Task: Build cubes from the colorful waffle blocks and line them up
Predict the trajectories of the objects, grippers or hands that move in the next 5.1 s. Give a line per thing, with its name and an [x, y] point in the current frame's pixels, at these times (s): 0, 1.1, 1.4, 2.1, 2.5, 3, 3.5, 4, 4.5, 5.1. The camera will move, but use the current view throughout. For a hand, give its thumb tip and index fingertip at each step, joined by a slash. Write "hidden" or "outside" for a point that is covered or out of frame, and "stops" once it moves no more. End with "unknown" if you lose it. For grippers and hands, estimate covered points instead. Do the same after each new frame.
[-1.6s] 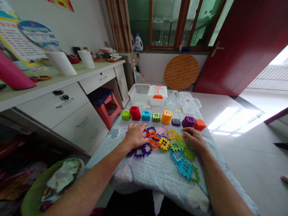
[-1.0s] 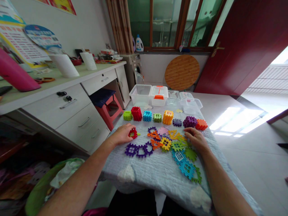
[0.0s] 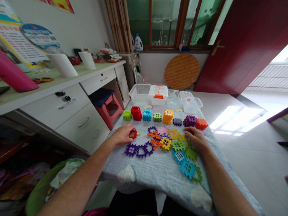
red square waffle piece: [133, 134] [135, 105] [135, 105] [136, 106] stops
orange triangle piece: [154, 136] [154, 136] [154, 136] [154, 136] [154, 136] [155, 136] [146, 132] stops
orange triangle piece: [155, 144] [155, 144] [155, 144] [155, 144] [155, 144] [155, 144] [155, 144] [155, 144] [155, 144] [144, 144]
left hand: [132, 139]/[136, 131] [132, 110]/[137, 107] [132, 111]/[137, 109] [134, 112]/[139, 107] [153, 128]/[156, 123] [154, 139]/[156, 133] [139, 131]/[140, 130] [134, 128]/[136, 128] stops
right hand: [185, 133]/[184, 131] [186, 132]/[183, 131] [185, 132]/[183, 131] [185, 132]/[183, 131] [185, 133]/[183, 132] [183, 136]/[180, 133] [181, 137]/[178, 134] [163, 147]/[161, 136] [158, 142]/[156, 141] [151, 147]/[146, 143]

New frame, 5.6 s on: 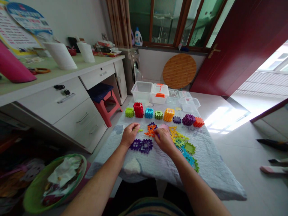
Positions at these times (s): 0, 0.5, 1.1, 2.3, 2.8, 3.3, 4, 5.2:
purple window square piece: [136, 145] [136, 145] [136, 145] [136, 145] [145, 141] [155, 147] [154, 146] [151, 146]
purple square piece with shaped cutout: [145, 146] [144, 147] [153, 137] [152, 146] hidden hidden hidden hidden
purple square piece with round hole: [149, 144] [148, 143] [155, 135] [153, 144] hidden hidden hidden hidden
left hand: [139, 126]/[140, 126] [136, 123]/[139, 125] [137, 124]/[139, 126] [137, 124]/[139, 126] [136, 123]/[139, 126] [144, 132]/[146, 128] [150, 136]/[155, 133] [139, 125]/[141, 123]
right hand: [156, 134]/[153, 134] [147, 147]/[147, 143] [155, 139]/[152, 135] [148, 150]/[148, 139] [148, 147]/[144, 138] [161, 152]/[156, 138] [157, 149]/[157, 132] [150, 150]/[149, 136]

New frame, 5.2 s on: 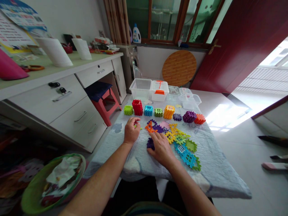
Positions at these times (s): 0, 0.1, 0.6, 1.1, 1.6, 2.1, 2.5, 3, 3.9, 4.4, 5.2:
purple window square piece: [151, 144] [151, 144] [152, 145] [153, 146] [153, 148] [152, 148] [183, 113] [177, 115] hidden hidden hidden
solid purple square piece: [158, 128] [158, 128] [158, 128] [158, 128] [158, 128] [158, 128] [158, 128] [158, 128] [158, 128] [155, 129] [149, 136]
orange triangle piece: [152, 130] [152, 130] [152, 130] [152, 130] [152, 130] [152, 130] [152, 130] [152, 130] [152, 130] [148, 137] [159, 148]
right hand: [150, 148]/[148, 134] [151, 148]/[149, 134] [151, 150]/[149, 134] [153, 152]/[150, 136] [154, 155]/[150, 140] [154, 154]/[154, 144] [182, 119]/[180, 111] [180, 118]/[177, 112] [175, 120]/[172, 117] [149, 146]/[146, 138] [178, 138]/[174, 133]

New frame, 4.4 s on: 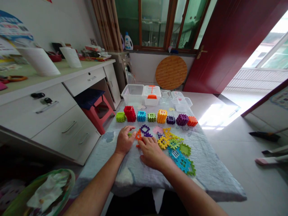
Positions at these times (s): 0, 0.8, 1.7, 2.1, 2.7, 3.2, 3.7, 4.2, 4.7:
purple open frame square piece: [145, 129] [145, 129] [145, 129] [149, 129] [144, 140] [142, 141] [144, 143] [150, 130] [148, 131]
solid purple square piece: [148, 136] [142, 143] [142, 143] [142, 143] [142, 143] [141, 144] [143, 145] [149, 133] [148, 134]
orange triangle piece: [140, 145] [152, 156] stops
right hand: [142, 154]/[139, 146] [172, 142]/[168, 138] [147, 132]/[148, 129] [152, 129]/[150, 129] [144, 145]/[143, 137] [143, 144]/[138, 139] [141, 151]/[144, 142] [151, 134]/[149, 125] [147, 138]/[147, 128]

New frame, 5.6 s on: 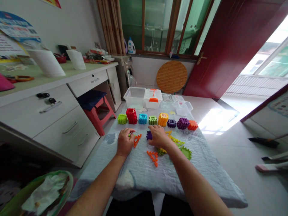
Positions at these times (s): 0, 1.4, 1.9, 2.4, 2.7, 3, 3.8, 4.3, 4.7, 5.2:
purple open frame square piece: [150, 134] [171, 120] stops
solid purple square piece: [149, 136] [171, 122] hidden hidden hidden hidden hidden hidden hidden hidden
yellow window square piece: hidden [164, 145] [164, 145] [162, 145] [162, 145] [171, 124] [164, 115] stops
solid green square piece: [159, 150] [159, 150] [159, 150] [159, 150] [159, 150] [159, 150] [159, 150] [159, 151] [155, 149] [156, 146]
right hand: [151, 140]/[149, 130] [174, 123]/[170, 113] [171, 149]/[170, 137] [161, 151]/[160, 142] [163, 149]/[161, 141] [170, 129]/[168, 118] [167, 118]/[164, 112] [164, 157]/[160, 152] [161, 151]/[160, 153] [161, 145]/[160, 140]

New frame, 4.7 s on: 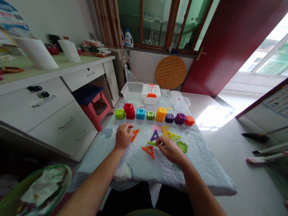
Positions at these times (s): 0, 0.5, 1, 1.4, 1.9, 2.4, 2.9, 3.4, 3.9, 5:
solid green square piece: [153, 143] [153, 140] [153, 140] [151, 138] [149, 112] stops
green window square piece: [171, 141] [171, 141] [171, 141] [171, 141] [171, 141] [171, 141] [171, 141] [167, 141] [153, 141] [153, 141]
right hand: [158, 145]/[157, 147] [159, 140]/[157, 135] [152, 144]/[153, 138] [150, 142]/[151, 135] [151, 116]/[150, 111] [150, 116]/[149, 112] [175, 131]/[173, 126] [166, 144]/[167, 137] [176, 139]/[177, 134] [183, 163]/[182, 151]

